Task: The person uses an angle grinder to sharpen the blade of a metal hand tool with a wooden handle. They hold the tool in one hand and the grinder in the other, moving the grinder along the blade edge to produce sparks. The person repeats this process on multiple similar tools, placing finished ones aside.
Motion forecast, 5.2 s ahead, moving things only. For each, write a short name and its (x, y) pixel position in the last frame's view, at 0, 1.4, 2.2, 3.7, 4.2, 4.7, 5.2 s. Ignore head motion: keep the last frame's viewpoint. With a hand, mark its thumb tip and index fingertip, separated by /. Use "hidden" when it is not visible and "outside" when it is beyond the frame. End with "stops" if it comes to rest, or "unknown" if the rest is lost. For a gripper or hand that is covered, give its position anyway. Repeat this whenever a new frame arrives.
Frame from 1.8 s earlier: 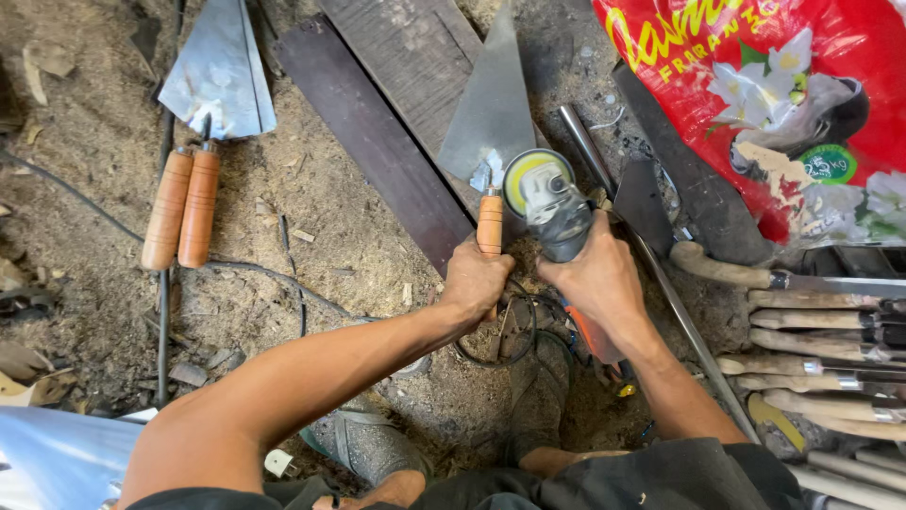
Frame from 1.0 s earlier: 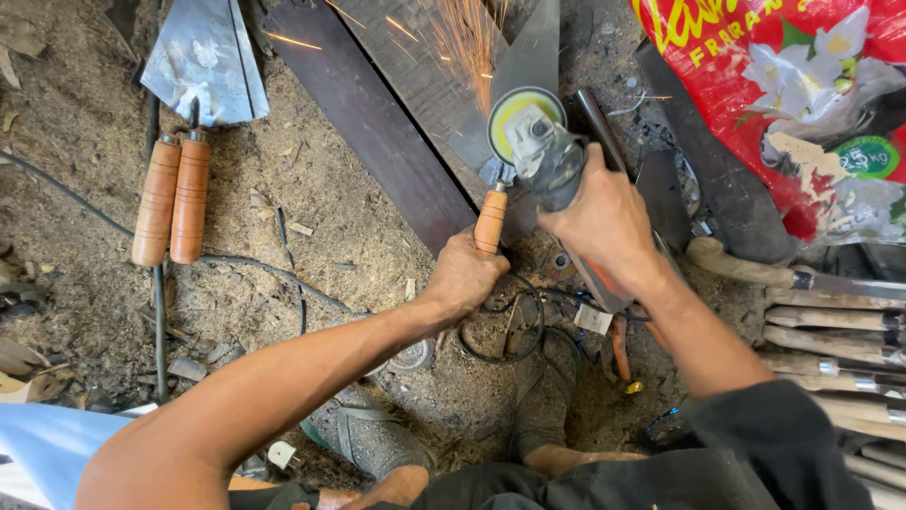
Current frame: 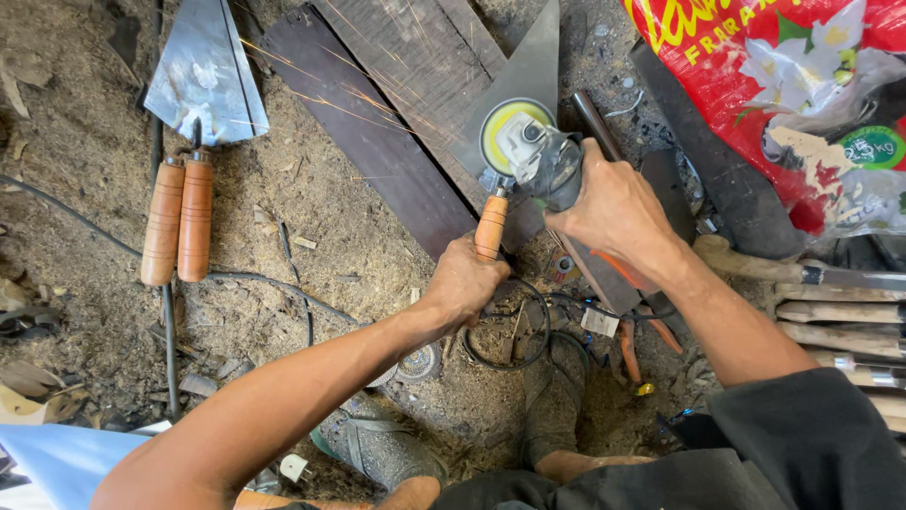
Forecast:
angle grinder with yellow disc and orange body: (555, 173) (562, 192) (566, 177) (530, 143) (546, 141) (556, 151) (496, 208)
pointed trowel with orange wooden handle: (495, 170) (501, 151) (488, 154) (482, 165) (487, 162) (489, 155) (437, 204)
left hand: (506, 267)/(496, 253) (532, 257)/(520, 251) (395, 152)/(389, 153) (411, 100)/(407, 103) (410, 113)/(407, 114) (401, 131)/(400, 128) (359, 279)/(366, 271)
right hand: (551, 212)/(582, 159) (557, 236)/(599, 188) (552, 223)/(609, 164) (543, 194)/(576, 127) (548, 191)/(591, 124) (553, 204)/(601, 137) (490, 244)/(529, 190)

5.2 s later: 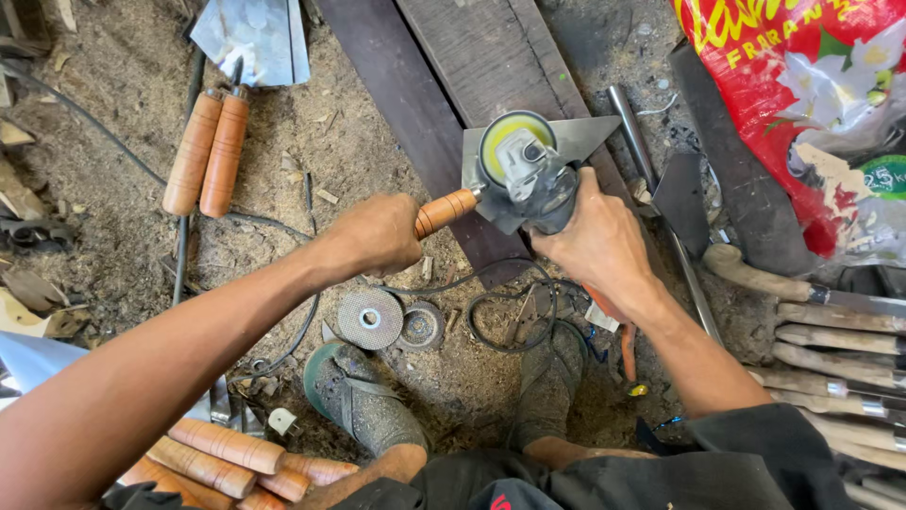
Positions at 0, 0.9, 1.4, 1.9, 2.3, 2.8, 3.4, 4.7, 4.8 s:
angle grinder with yellow disc and orange body: (545, 195) (665, 151) (521, 193) (643, 162) (610, 160) (541, 183) (528, 180) (608, 151) (647, 148)
pointed trowel with orange wooden handle: (484, 184) (517, 171) (488, 198) (515, 177) (505, 181) (491, 197) (496, 200) (514, 182) (521, 178)
left hand: (397, 248)/(402, 241) (416, 247)/(422, 237) (413, 255)/(416, 243) (419, 257)/(422, 243) (418, 261)/(417, 250) (423, 262)/(422, 248) (443, 273)/(427, 250) (442, 265)/(433, 247) (439, 261)/(436, 247)
right hand: (534, 231)/(580, 182) (637, 186)/(698, 157) (518, 233)/(563, 169) (614, 200)/(671, 163) (585, 200)/(636, 163) (525, 222)/(571, 170) (521, 226)/(566, 167) (583, 195)/(636, 154) (621, 190)/(676, 156)

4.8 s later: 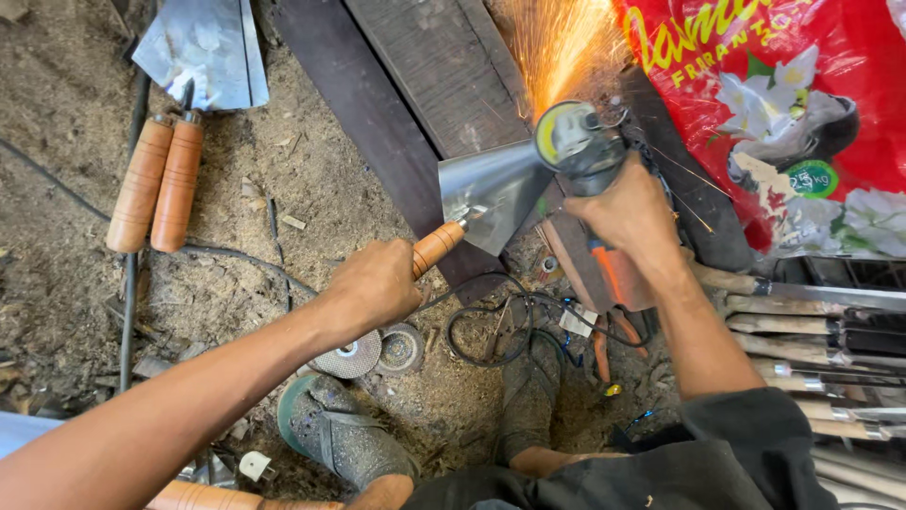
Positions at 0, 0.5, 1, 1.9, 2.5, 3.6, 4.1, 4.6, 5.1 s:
angle grinder with yellow disc and orange body: (592, 166) (511, 182) (587, 161) (602, 164) (487, 241) (531, 198) (498, 241) (486, 234) (482, 234)
pointed trowel with orange wooden handle: (478, 201) (464, 208) (480, 202) (431, 169) (423, 164) stops
left hand: (405, 287)/(401, 273) (416, 292)/(399, 277) (401, 287)/(400, 267) (314, 196)/(316, 191) (312, 193)/(307, 195) (315, 199)/(309, 204) (316, 200)/(312, 200) (324, 202)/(315, 206) (323, 205)/(318, 205)
right hand: (572, 206)/(617, 172) (502, 225)/(535, 175) (565, 199)/(612, 167) (579, 204)/(613, 165) (483, 284)/(515, 225) (514, 240)/(540, 203) (488, 281)/(517, 237) (479, 277)/(511, 228) (478, 276)/(511, 221)

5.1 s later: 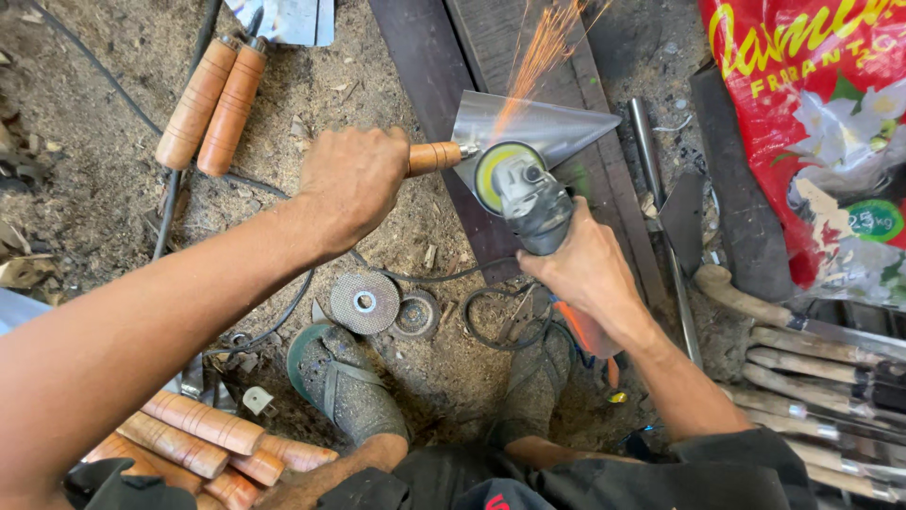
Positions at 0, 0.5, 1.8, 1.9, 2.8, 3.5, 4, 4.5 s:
angle grinder with yellow disc and orange body: (538, 215) (618, 170) (661, 151) (663, 145) (748, 161) (594, 183) (589, 183) (569, 192)
pointed trowel with orange wooden handle: (484, 139) (498, 151) (506, 154) (506, 155) (516, 156) (10, 326) stops
left hand: (387, 155)/(380, 154) (394, 173)/(392, 165) (402, 182)/(398, 174) (398, 189)/(397, 175) (417, 183)/(428, 157) (407, 202)/(408, 186) (404, 206)/(410, 192) (400, 205)/(407, 192)
right hand: (526, 256)/(570, 207) (593, 213)/(646, 184) (627, 178)/(692, 159) (627, 178)/(692, 157) (702, 184)/(728, 153) (563, 223)/(591, 181) (559, 224)/(596, 180) (543, 237)/(573, 190)

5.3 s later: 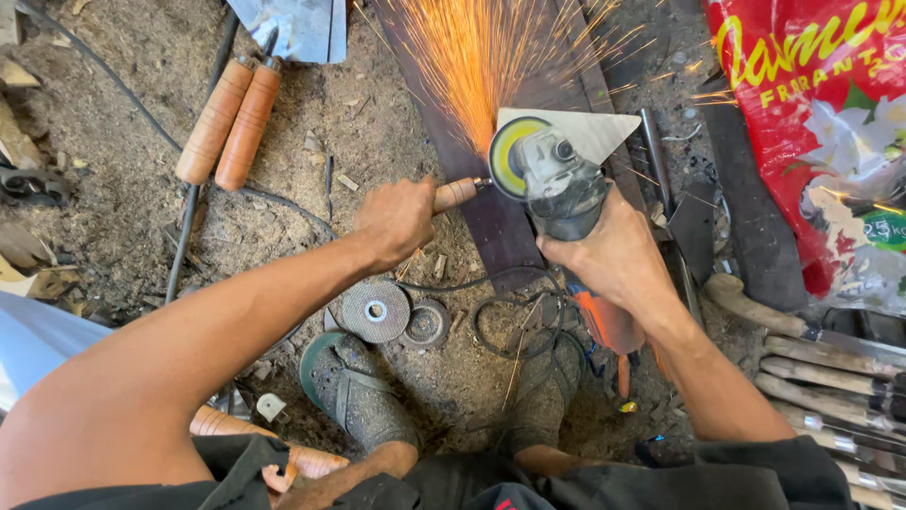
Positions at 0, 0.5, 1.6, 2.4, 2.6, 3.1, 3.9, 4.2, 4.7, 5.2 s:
angle grinder with yellow disc and orange body: (566, 201) (563, 190) (690, 165) (588, 186) (666, 171) (601, 176) (705, 158) (573, 174) (694, 160) (578, 170)
pointed trowel with pale wooden handle: (503, 170) (503, 174) (518, 173) (506, 176) (520, 173) (508, 170) (523, 173) (504, 177) (526, 171) (508, 177)
right hand: (546, 233)/(582, 184) (545, 226)/(582, 178) (655, 196)/(678, 167) (563, 225)/(598, 183) (633, 208)/(659, 181) (575, 216)/(611, 175) (659, 189)/(683, 162) (552, 219)/(597, 173) (652, 189)/(669, 158) (556, 212)/(596, 168)

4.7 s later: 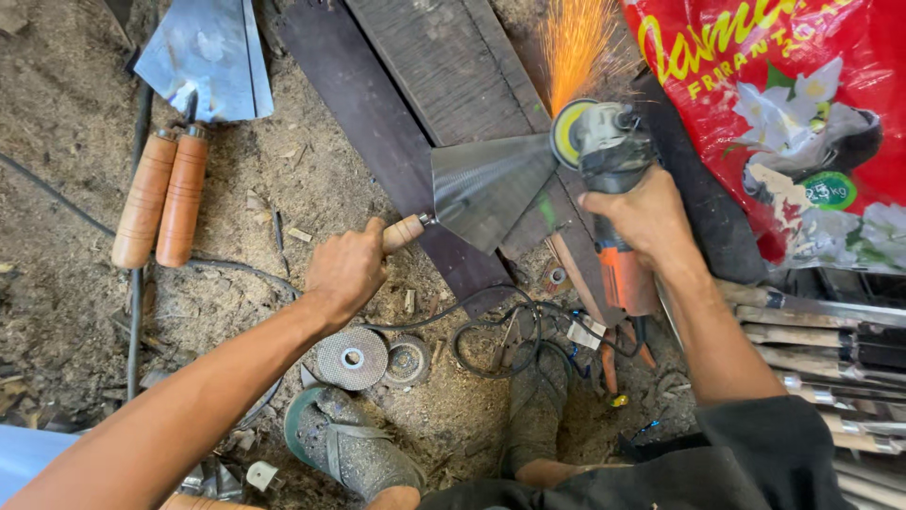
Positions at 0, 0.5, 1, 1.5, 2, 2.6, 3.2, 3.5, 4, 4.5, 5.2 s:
angle grinder with yellow disc and orange body: (616, 167) (510, 195) (505, 190) (615, 169) (647, 161) (525, 251) (653, 164) (622, 189) (636, 199) (521, 241) (516, 248)
pointed trowel with pale wooden handle: (467, 198) (451, 207) (453, 207) (471, 200) (455, 182) (440, 172) (452, 172) (470, 168) (558, 146) (446, 166) (443, 172)
left hand: (368, 260)/(373, 236) (365, 256)/(369, 237) (368, 253)/(370, 240) (373, 260)/(379, 242) (360, 226)/(362, 218) (345, 216)/(351, 209) (352, 208)/(356, 208) (372, 220)/(372, 200) (469, 170)/(466, 157) (353, 228)/(352, 216) (349, 225)/(352, 222)
right hand: (583, 200)/(595, 168) (496, 238)/(527, 190) (491, 236)/(523, 180) (584, 205)/(601, 178) (616, 195)/(629, 163) (513, 295)/(535, 240) (621, 197)/(632, 171) (593, 229)/(604, 196) (613, 217)/(630, 200) (505, 287)/(518, 244) (513, 293)/(530, 247)

